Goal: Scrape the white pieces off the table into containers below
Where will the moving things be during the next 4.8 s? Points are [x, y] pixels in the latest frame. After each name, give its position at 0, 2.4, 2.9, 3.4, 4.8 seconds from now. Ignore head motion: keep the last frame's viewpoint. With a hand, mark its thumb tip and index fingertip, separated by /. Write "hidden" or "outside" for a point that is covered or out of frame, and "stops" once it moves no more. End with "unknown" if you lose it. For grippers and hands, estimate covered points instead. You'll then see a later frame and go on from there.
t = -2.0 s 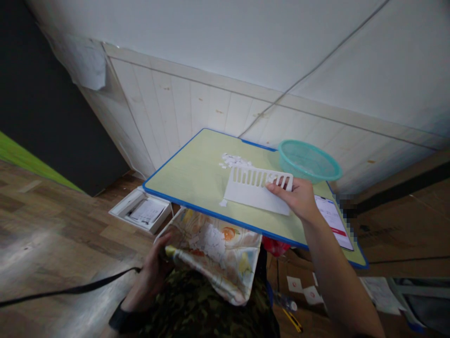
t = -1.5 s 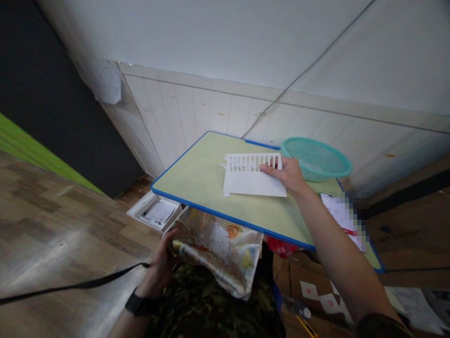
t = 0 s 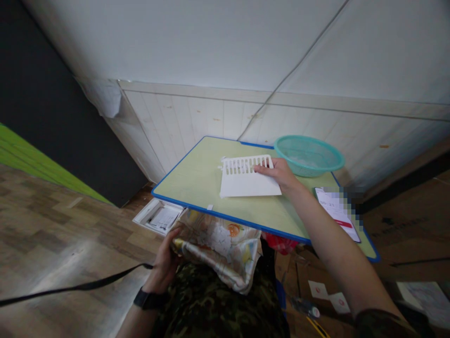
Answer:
white slotted plastic scraper: [250, 177] [290, 173] [245, 182] [255, 171] [262, 170]
small bunch of white paper scraps: hidden [270, 176] [233, 183] [227, 188] [232, 189]
right hand: [255, 171]/[254, 169] [296, 179]/[298, 177] [254, 190]/[253, 189] [264, 161]/[267, 163] [270, 160]/[274, 163]

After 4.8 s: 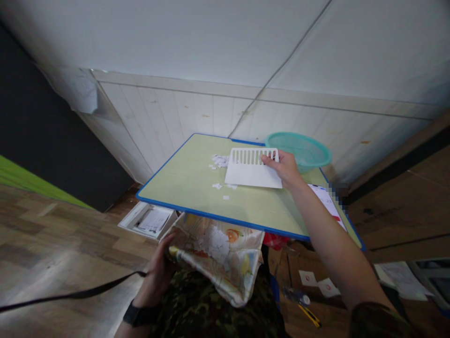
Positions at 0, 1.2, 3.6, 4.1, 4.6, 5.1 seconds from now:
white slotted plastic scraper: [254, 168] [244, 175] [250, 184] [243, 177] [240, 189] [255, 171]
small bunch of white paper scraps: [224, 189] [221, 197] [223, 218] hidden hidden hidden
right hand: [262, 158]/[265, 161] [251, 165]/[253, 166] [254, 172]/[254, 172] [251, 169]/[252, 169] [248, 176]/[248, 176] [263, 156]/[266, 162]

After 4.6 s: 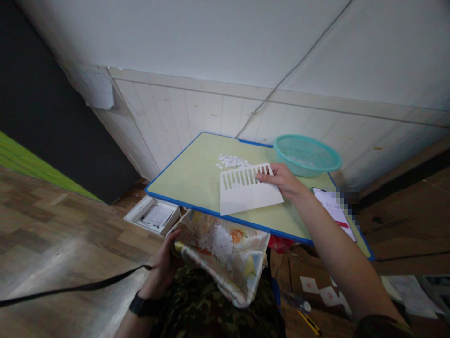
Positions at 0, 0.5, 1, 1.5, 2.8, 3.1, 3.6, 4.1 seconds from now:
white slotted plastic scraper: [249, 190] [264, 172] [258, 170] [257, 176] [259, 179] [259, 180] [262, 177] [258, 177]
right hand: [258, 176]/[257, 176] [273, 158]/[276, 164] [268, 161]/[270, 165] [265, 165]/[267, 168] [267, 166]/[269, 171] [267, 167]/[268, 171] [270, 164]/[272, 168] [266, 167]/[268, 171]

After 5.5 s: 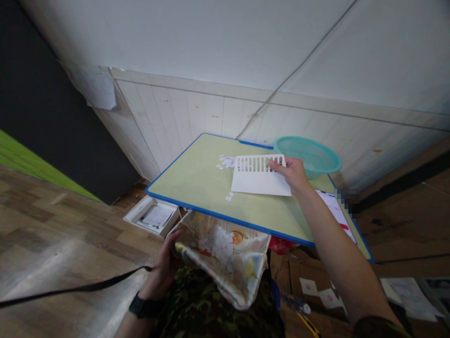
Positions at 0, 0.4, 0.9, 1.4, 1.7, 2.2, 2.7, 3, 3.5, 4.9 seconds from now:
white slotted plastic scraper: [261, 176] [264, 174] [266, 174] [260, 177] [253, 185] [250, 185] [262, 182] [262, 226] [255, 230] [262, 219]
patterned fabric bin: hidden [222, 257] [223, 257] [223, 257] [223, 256] [222, 257] [219, 256] [217, 256] [213, 255] [214, 253]
right hand: [270, 162]/[272, 168] [274, 160]/[276, 166] [274, 161]/[277, 166] [268, 165]/[271, 171] [261, 173]/[264, 178] [259, 174]/[260, 178] [279, 155]/[275, 167] [243, 180]/[242, 181] [236, 188]/[235, 189] [230, 183]/[246, 190]

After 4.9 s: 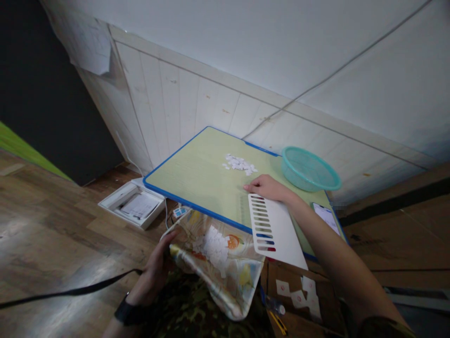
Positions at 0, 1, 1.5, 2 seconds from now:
white slotted plastic scraper: [276, 230] [269, 166] [256, 180] hidden
right hand: [245, 187]/[258, 197] [306, 130]/[295, 148] [287, 140]/[280, 158] unknown

